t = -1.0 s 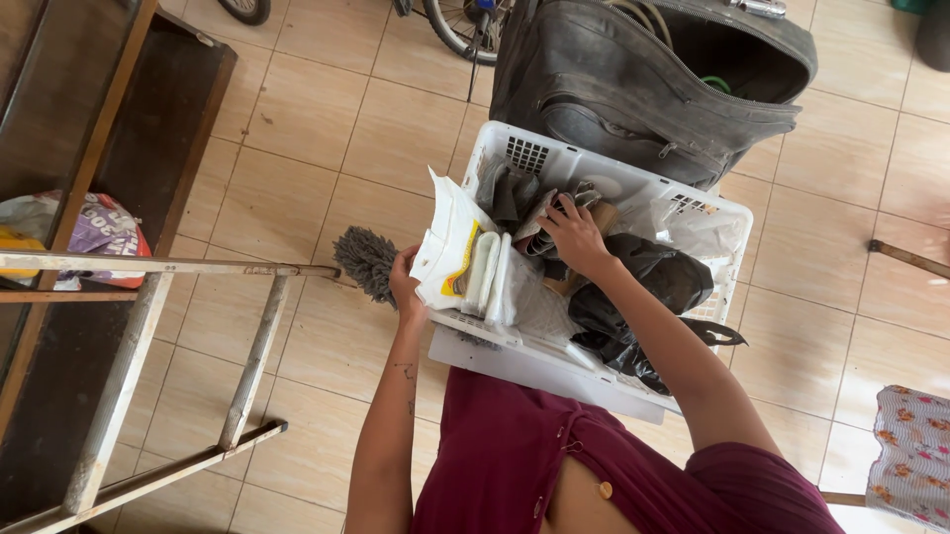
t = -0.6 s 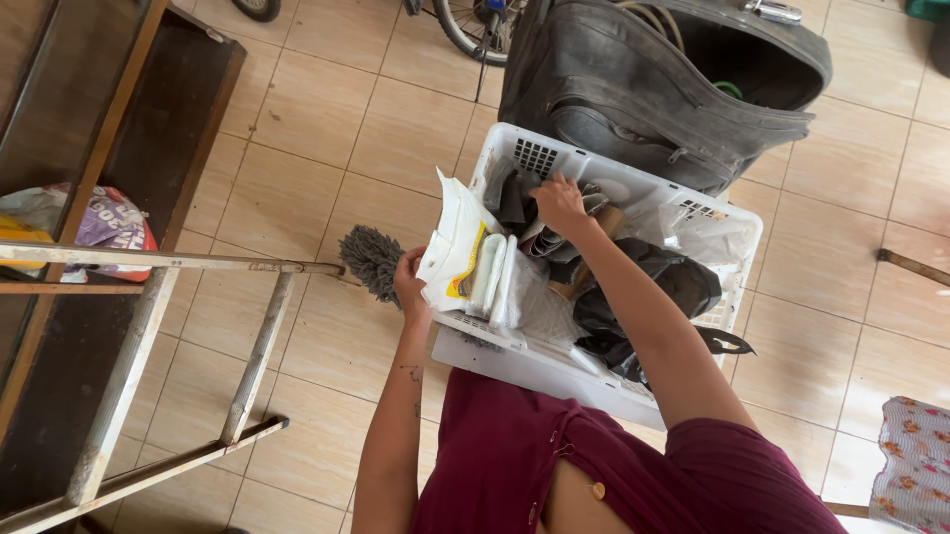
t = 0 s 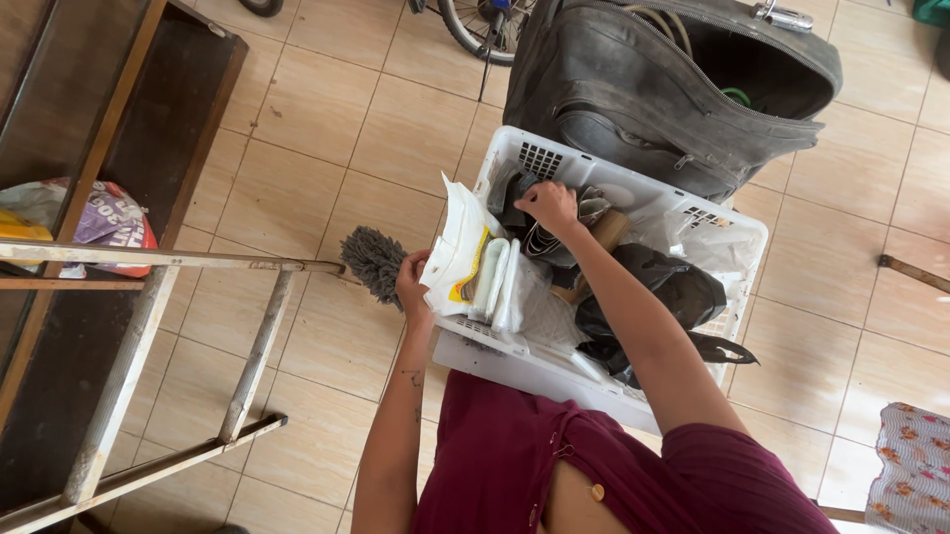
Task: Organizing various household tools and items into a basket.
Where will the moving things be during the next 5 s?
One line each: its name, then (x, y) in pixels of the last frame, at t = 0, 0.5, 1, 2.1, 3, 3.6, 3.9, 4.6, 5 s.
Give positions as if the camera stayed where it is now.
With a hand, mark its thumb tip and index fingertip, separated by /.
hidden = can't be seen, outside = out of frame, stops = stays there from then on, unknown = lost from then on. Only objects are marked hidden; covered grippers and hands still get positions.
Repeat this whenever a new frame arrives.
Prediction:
dark gray sandpaper sheet: (518, 197) (522, 199) (558, 194) (562, 265) (560, 265) (560, 169) (540, 168) (527, 186) (527, 186)
left hand: (427, 259)/(429, 251) (426, 259)/(430, 251) (435, 260)/(436, 251) (454, 255)/(463, 244) (505, 263)/(505, 259) (430, 258)/(435, 264) (414, 260)/(423, 268) (407, 265)/(412, 264) (380, 235)/(394, 239)
right hand: (516, 205)/(526, 202) (520, 213)/(525, 210) (605, 196)/(599, 191) (645, 281)/(630, 300) (633, 291)/(628, 298) (589, 174)/(588, 173) (564, 166)/(564, 169) (547, 184)/(541, 180) (675, 222)/(663, 212)

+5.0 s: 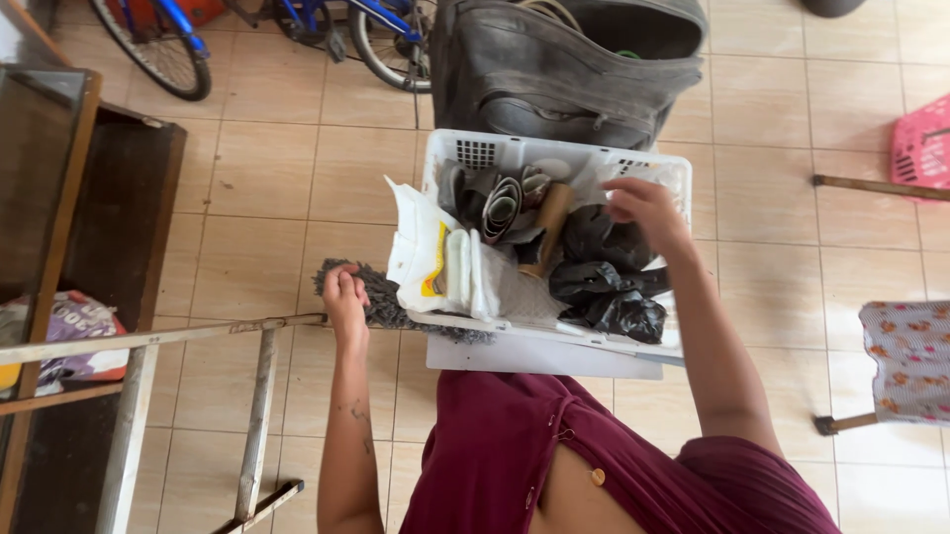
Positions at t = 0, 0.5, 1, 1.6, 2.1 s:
white plastic basket: (552, 243) (563, 250) (573, 249) stops
left hand: (346, 269)/(361, 270) (396, 234)/(407, 229) (429, 251)/(424, 225) (446, 262)/(432, 237) (444, 256)/(426, 230)
right hand: (614, 193)/(602, 186) (707, 250)/(709, 241) (688, 245)/(693, 259) (694, 240)/(698, 256) (696, 238)/(696, 258)

